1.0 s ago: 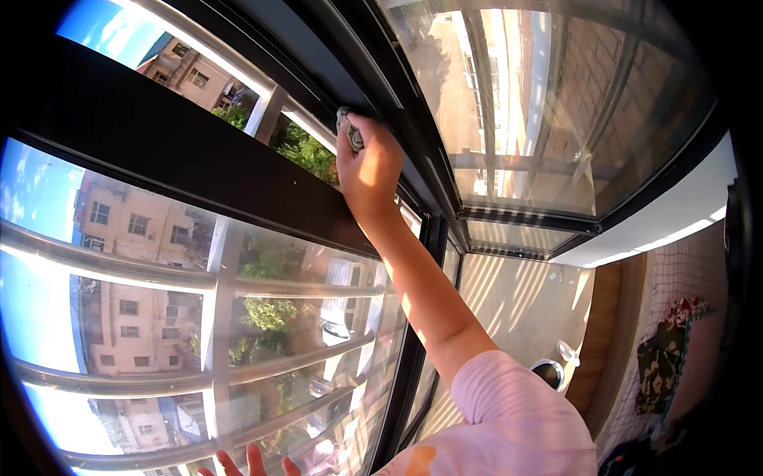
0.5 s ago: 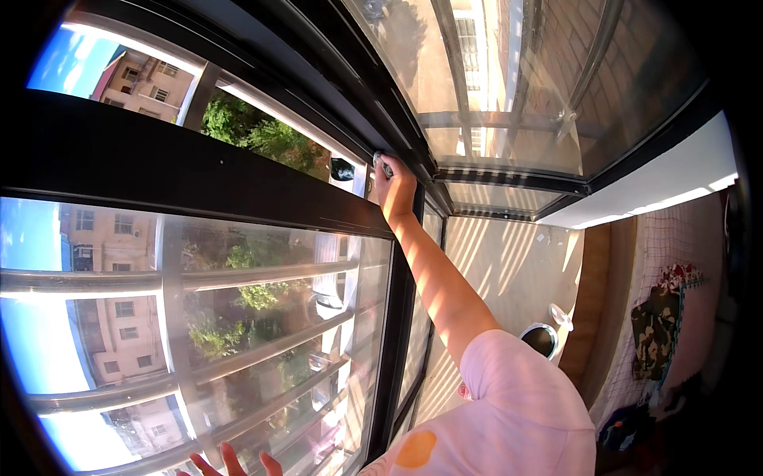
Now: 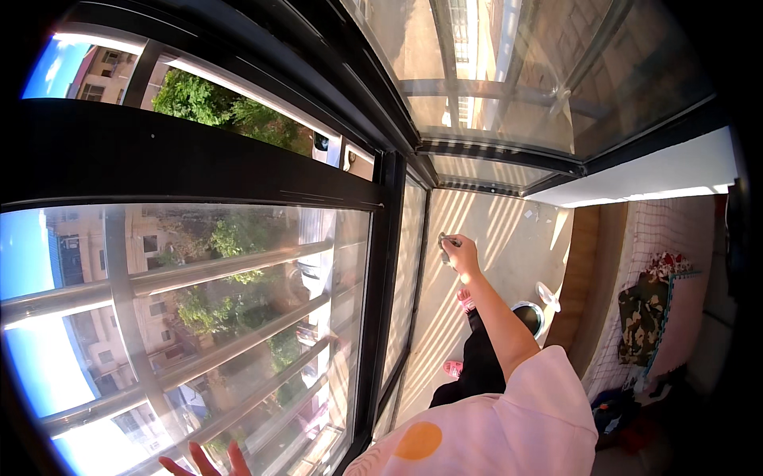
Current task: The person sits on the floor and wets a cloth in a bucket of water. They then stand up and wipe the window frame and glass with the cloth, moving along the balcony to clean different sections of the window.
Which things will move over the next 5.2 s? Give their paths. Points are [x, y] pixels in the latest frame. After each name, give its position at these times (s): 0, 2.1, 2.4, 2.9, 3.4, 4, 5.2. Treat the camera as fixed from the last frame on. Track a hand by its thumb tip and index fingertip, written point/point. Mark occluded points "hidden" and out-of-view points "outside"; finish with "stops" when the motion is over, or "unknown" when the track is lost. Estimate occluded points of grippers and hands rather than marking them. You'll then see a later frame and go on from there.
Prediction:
gray cleaning cloth: [447, 246] hidden hidden hidden hidden [378, 414] [374, 337]
black-framed sliding glass pane: [167, 351] [186, 305] stops
left hand: [226, 441]/[188, 436] [177, 445]/[156, 437] [280, 464]/[268, 459] outside outside outside outside
right hand: [439, 240]/[439, 241] [385, 233]/[386, 232] [388, 255]/[389, 255] [378, 349]/[379, 344] [378, 344]/[378, 344] [374, 408]/[375, 407] [365, 340]/[368, 334]

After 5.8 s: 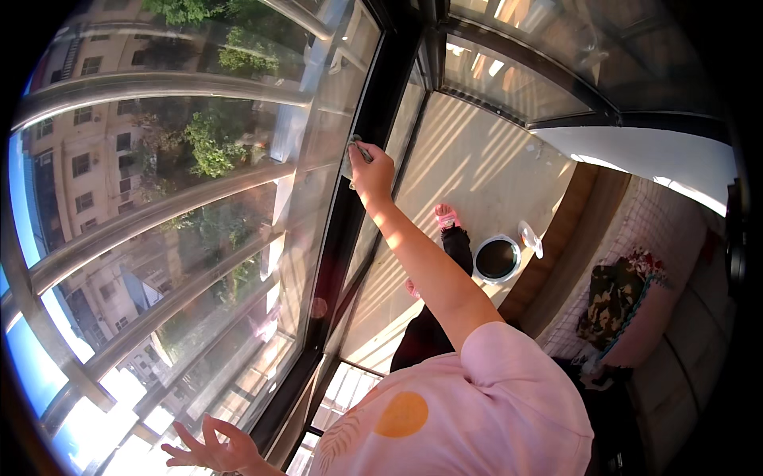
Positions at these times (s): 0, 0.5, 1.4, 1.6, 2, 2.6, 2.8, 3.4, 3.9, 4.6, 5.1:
gray cleaning cloth: [356, 154] [374, 84] [393, 43] [389, 37] [371, 16] hidden [271, 14] [385, 344] [404, 401] [323, 337] [321, 338]
left hand: [198, 421]/[198, 415] [206, 413]/[204, 409] [205, 411]/[204, 411] [204, 411]/[203, 411] [207, 409]/[205, 409] [210, 399]/[216, 393] [225, 427]/[228, 425] [259, 446]/[249, 445] [265, 438]/[254, 430] [282, 427]/[272, 423] [279, 423]/[272, 422]
right hand: [350, 143]/[353, 143] [369, 71]/[373, 73] [382, 38]/[390, 38] [380, 34]/[387, 32] [363, 9]/[366, 5] unknown

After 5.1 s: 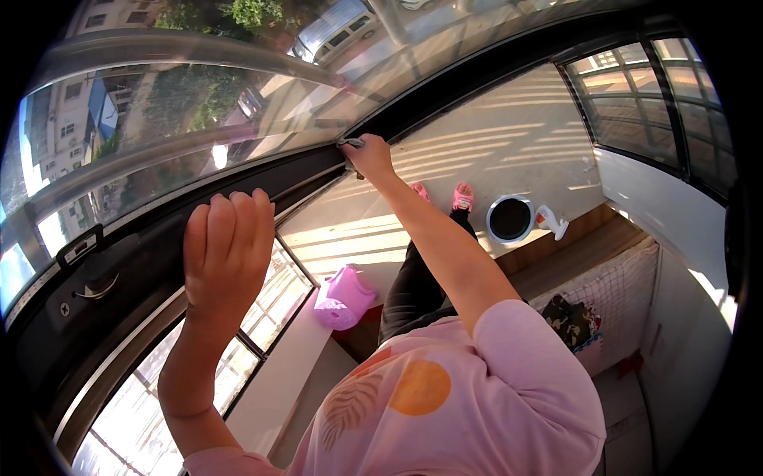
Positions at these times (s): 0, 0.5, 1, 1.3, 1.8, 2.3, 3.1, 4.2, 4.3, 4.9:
gray cleaning cloth: [352, 151] [404, 122] [431, 200] [310, 187] [161, 190] [192, 129] hidden [654, 108] [643, 121] [625, 208]
black-framed sliding glass pane with latch: [119, 339] [119, 339] [119, 339] [119, 339] [88, 356] [112, 292] [177, 186] [520, 170] [536, 174] outside
left hand: [259, 209]/[253, 196] [257, 203]/[254, 184] [284, 196]/[281, 200] [167, 322]/[167, 335] [143, 345]/[136, 352] [139, 326]/[130, 322] [137, 300]/[130, 298] unknown
right hand: [344, 146]/[353, 147] [401, 113]/[407, 115] [421, 190]/[422, 187] [286, 212]/[270, 192] [168, 215]/[158, 188] [189, 175]/[186, 127] unknown

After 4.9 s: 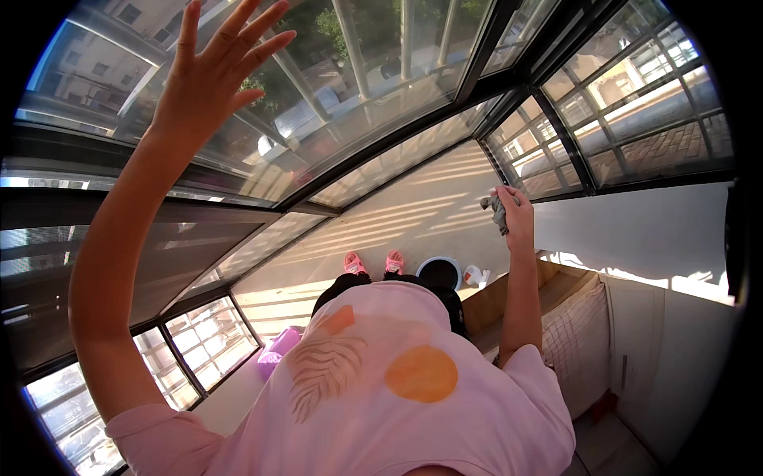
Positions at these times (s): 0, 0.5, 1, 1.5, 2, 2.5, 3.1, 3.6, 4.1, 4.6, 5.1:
gray cleaning cloth: [496, 211] [466, 194] [486, 243] [480, 253] [464, 259] [422, 240] [329, 238] [297, 209] [261, 176] [279, 157] [281, 163]
black-framed sliding glass pane with latch: [304, 89] [307, 45] [376, 58] [373, 104] [360, 104] [111, 194] stops
dark sliding mesh screen: [66, 286] [66, 286] [66, 286] [66, 286] [66, 286] [66, 286] [66, 286] [92, 307] [100, 295] [136, 248] [104, 269]
left hand: [260, 97]/[299, 32] [319, 64]/[366, 5] [411, 24]/outside [442, 7]/outside [473, 16]/outside [234, 114]/[259, 61] [223, 162]/[216, 126] [185, 224]/[155, 207] [209, 209]/[181, 177] [109, 301]/[99, 297] [73, 345]/[76, 332]
right hand: [500, 188]/[496, 188] [466, 174]/[463, 174] [492, 223]/[489, 222] [487, 233]/[484, 231] [469, 238]/[465, 238] [419, 221]/[416, 222] [317, 226]/[318, 222] [228, 196]/[237, 183] [242, 185]/[256, 163] [251, 166]/[274, 139] [259, 165]/[278, 143]

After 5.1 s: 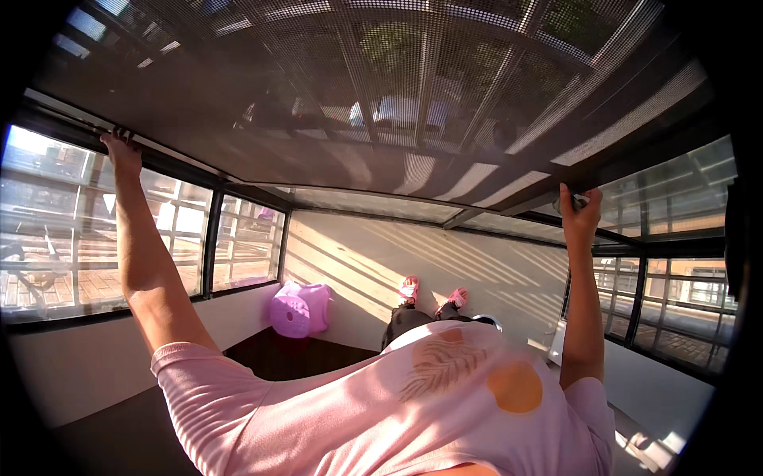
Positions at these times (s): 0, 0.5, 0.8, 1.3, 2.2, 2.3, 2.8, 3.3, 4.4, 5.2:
gray cleaning cloth: [577, 201] [579, 203] [609, 216] [624, 222] [612, 233] [594, 240] [530, 294] [531, 302] [495, 295] [505, 364]
dark sliding mesh screen: [364, 95] [416, 108] [430, 115] [560, 138] [647, 154] [644, 164] [625, 204] stops
left hand: [105, 138]/[120, 128] [107, 138]/[121, 133] [138, 122]/[146, 114] [381, 78]/[332, 76] [584, 151]/[550, 112] [575, 163]/[547, 119] [541, 210]/[521, 169] [553, 222]/[541, 186] [455, 266]/[457, 265] [432, 322]/[432, 321]
right hand: [563, 186]/[581, 186] [565, 188]/[585, 189] [609, 198]/[625, 198] [630, 206]/[651, 207] [620, 213]/[619, 205] [600, 218]/[597, 210] [523, 276]/[522, 273] [524, 280]/[521, 272] [502, 281]/[496, 279] [515, 357]/[508, 354]

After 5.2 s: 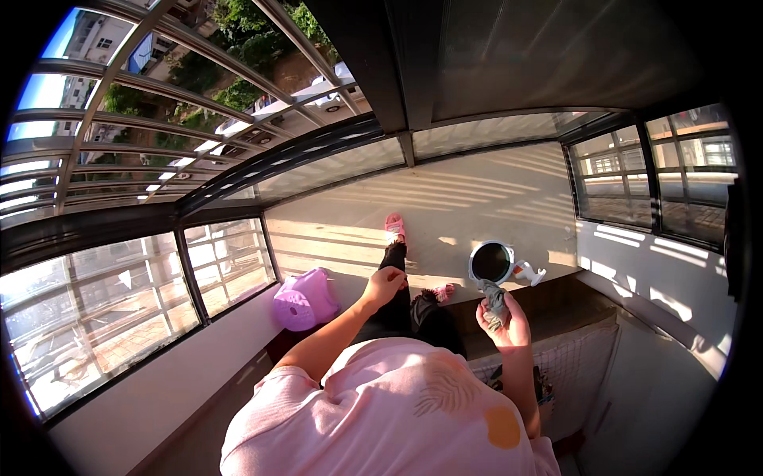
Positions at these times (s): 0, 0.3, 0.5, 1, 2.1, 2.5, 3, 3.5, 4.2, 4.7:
gray cleaning cloth: [495, 305] [494, 316] [475, 304] [411, 272] [414, 271] [410, 273] [408, 273] [405, 269] [404, 269] [398, 267]
left hand: [403, 276]/[405, 273] [357, 237]/[356, 234] [307, 181]/[307, 178] [319, 158]/[326, 155] [299, 121]/[299, 117] [296, 153]/[315, 141] [298, 158]/[306, 149] [320, 158]/[321, 156] [303, 131]/[306, 126] [353, 152]/[356, 148]
right hand: [505, 294]/[496, 292] [497, 310]/[491, 298] [476, 298]/[472, 286] [414, 265]/[415, 258] [415, 263]/[417, 256] [413, 266]/[414, 260] [410, 266]/[411, 259] [408, 262]/[409, 256] [406, 261]/[407, 256] [400, 260]/[401, 254]

